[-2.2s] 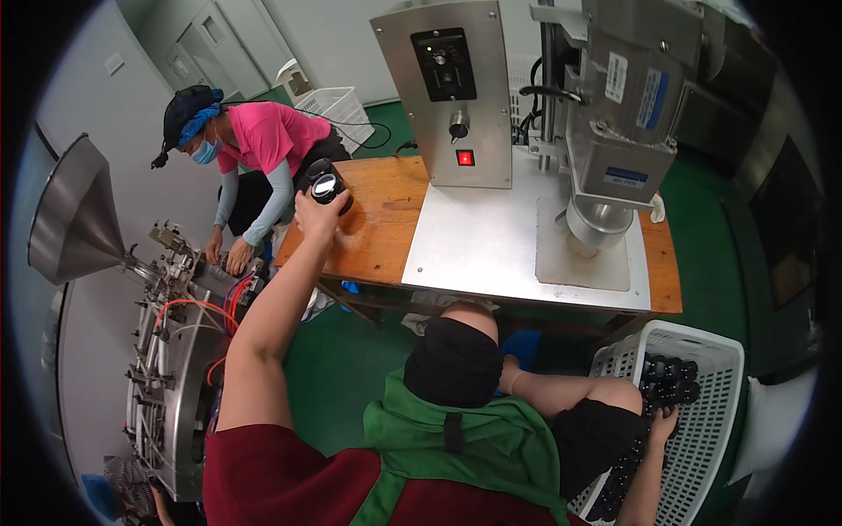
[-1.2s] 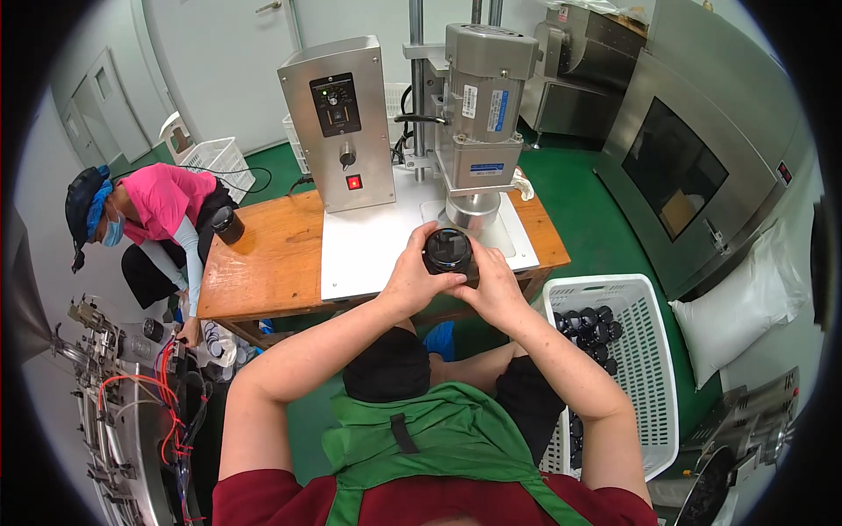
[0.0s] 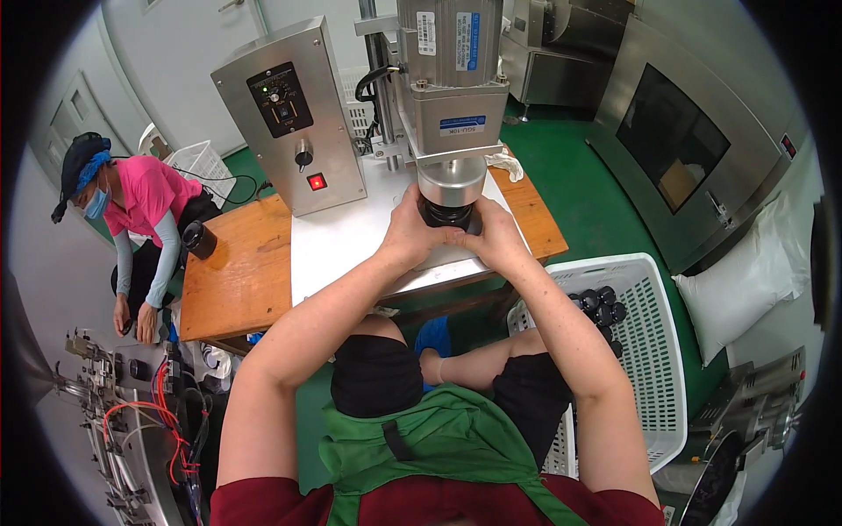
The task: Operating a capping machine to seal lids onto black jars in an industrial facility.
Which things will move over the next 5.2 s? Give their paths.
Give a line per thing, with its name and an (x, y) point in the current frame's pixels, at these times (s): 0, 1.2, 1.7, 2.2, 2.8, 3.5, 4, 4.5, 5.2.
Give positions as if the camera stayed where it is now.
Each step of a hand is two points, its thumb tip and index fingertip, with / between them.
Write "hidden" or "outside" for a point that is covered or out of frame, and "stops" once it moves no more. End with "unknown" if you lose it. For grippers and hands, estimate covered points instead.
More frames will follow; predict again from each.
black lidded jar: (446, 210) (449, 221) (449, 221) (444, 219) (506, 315) (568, 336) (603, 330) hidden hidden
black lidded jar: hidden hidden (210, 249) (210, 249) (210, 249) (210, 249) (210, 249) (210, 249) (238, 267)
left hand: (459, 236)/(433, 191) (463, 235)/(430, 192) (462, 236)/(430, 194) (458, 245)/(424, 199) (510, 350)/(495, 285) unknown
right hand: (450, 240)/(463, 203) (447, 239)/(463, 217) (446, 240)/(463, 219) (452, 256)/(470, 200) (500, 347)/(522, 287) (557, 350)/(585, 317) (592, 330)/(615, 330) (579, 329)/(600, 327) (562, 297)/(564, 276)

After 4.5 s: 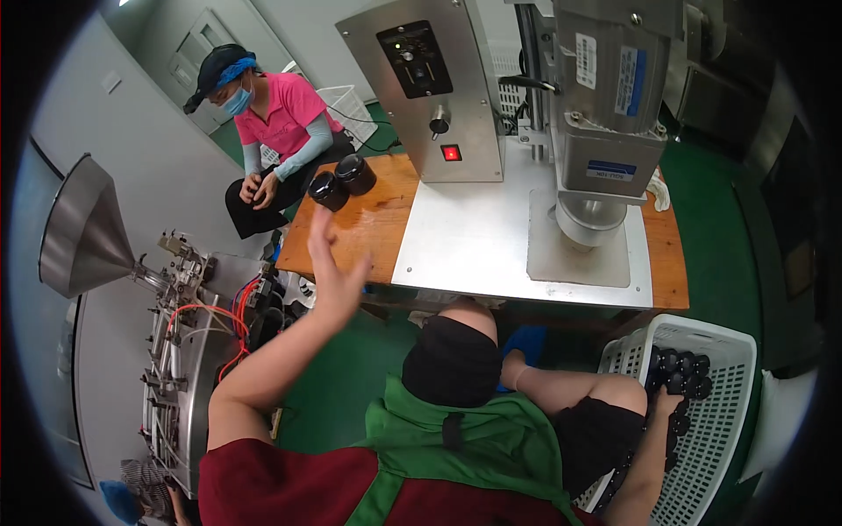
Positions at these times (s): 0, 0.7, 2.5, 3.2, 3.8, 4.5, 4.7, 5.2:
black lidded jar: (328, 191) (354, 215) (583, 233) (581, 233) (571, 368) hidden hidden hidden
left hand: (364, 255)/(330, 215) (373, 223)/(343, 192) (592, 253)/(567, 184) (591, 253)/(569, 193) (556, 404)/(579, 312) (478, 375)/(500, 330) (382, 293)/(357, 246) (371, 214)/(337, 194)
right hand: (663, 386)/(681, 393) (662, 355)/(673, 334) (582, 251)/(599, 233) (579, 251)/(599, 236) (551, 393)/(604, 347) (641, 379)/(661, 392) (644, 371)/(661, 384) (674, 377)/(681, 367)

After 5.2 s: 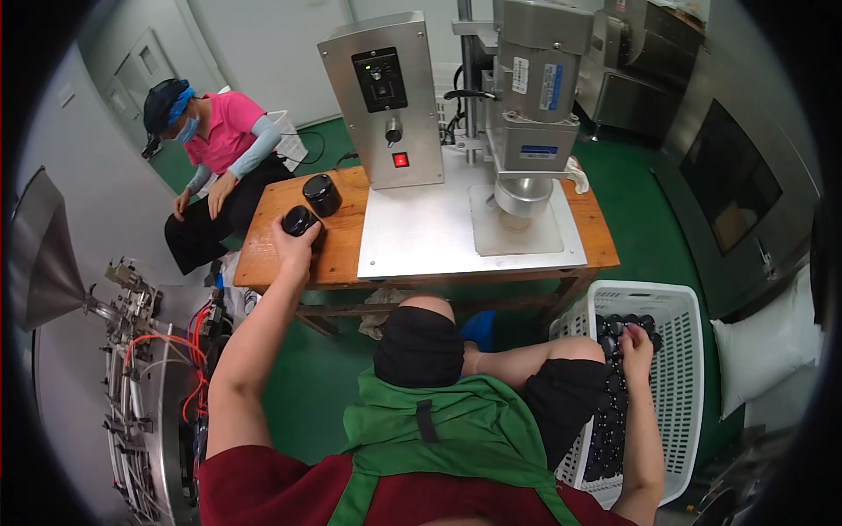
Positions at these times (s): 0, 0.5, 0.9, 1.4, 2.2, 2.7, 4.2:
black lidded jar: (301, 225) (487, 243) (490, 244) (508, 225) (537, 202) (532, 210) (512, 217)
left hand: (321, 225)/(288, 208) (497, 275)/(478, 213) (489, 275)/(478, 218) (504, 261)/(490, 204) (538, 233)/(513, 185) (535, 232)/(507, 185) (516, 244)/(495, 192)
right hand: (623, 335)/(627, 326) (499, 284)/(519, 239) (485, 284)/(513, 229) (508, 253)/(532, 205) (529, 231)/(545, 203) (524, 228)/(539, 215) (511, 248)/(529, 208)

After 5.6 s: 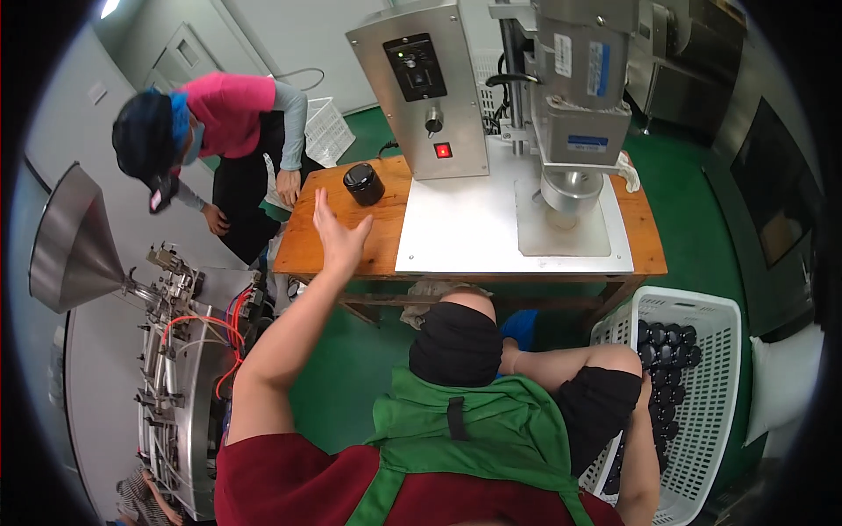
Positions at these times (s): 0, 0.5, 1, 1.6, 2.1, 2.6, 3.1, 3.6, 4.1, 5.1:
black lidded jar: (363, 184) (369, 187) (527, 243) (550, 227) (565, 206) (564, 209) (565, 216) (565, 216) (564, 216) (576, 398)
left hand: (366, 218)/(322, 188) (386, 189)/(364, 165) (533, 268)/(519, 200) (550, 262)/(536, 203) (571, 234)/(556, 185) (575, 233)/(550, 178) (576, 232)/(549, 179) (574, 231)/(550, 183) (573, 231)/(550, 184) (527, 416)/(576, 342)
right hand: (634, 372)/(639, 365) (661, 349)/(669, 331) (523, 281)/(551, 223) (546, 253)/(577, 204) (558, 232)/(577, 201) (561, 233)/(576, 207) (560, 233)/(577, 214) (560, 232)/(578, 214) (557, 233)/(575, 216) (557, 419)/(597, 380)

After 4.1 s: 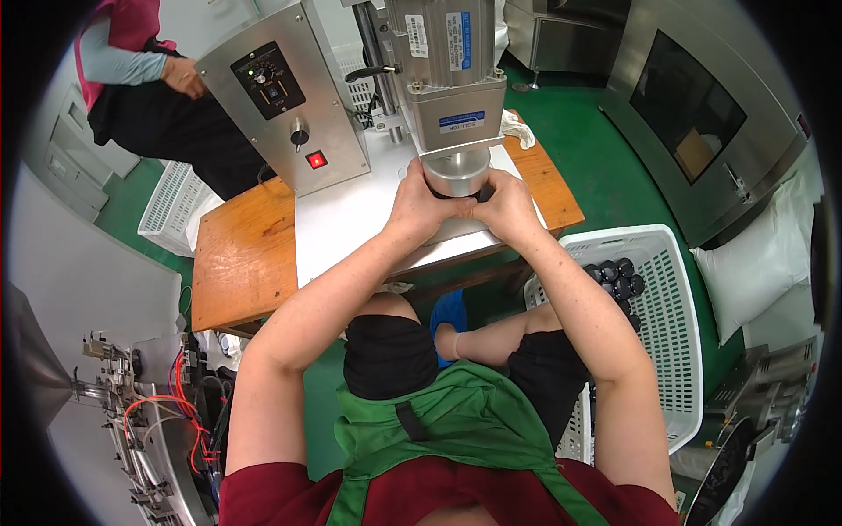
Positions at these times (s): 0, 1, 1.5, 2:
black lidded jar: (459, 193) (520, 370) (581, 336) (563, 332)
left hand: (472, 205)/(438, 164) (483, 401)/(506, 318) (390, 348)/(410, 308) (395, 343)/(409, 302)
right hand: (456, 212)/(472, 189) (514, 396)/(543, 345) (569, 344)/(592, 336) (552, 340)/(573, 329)

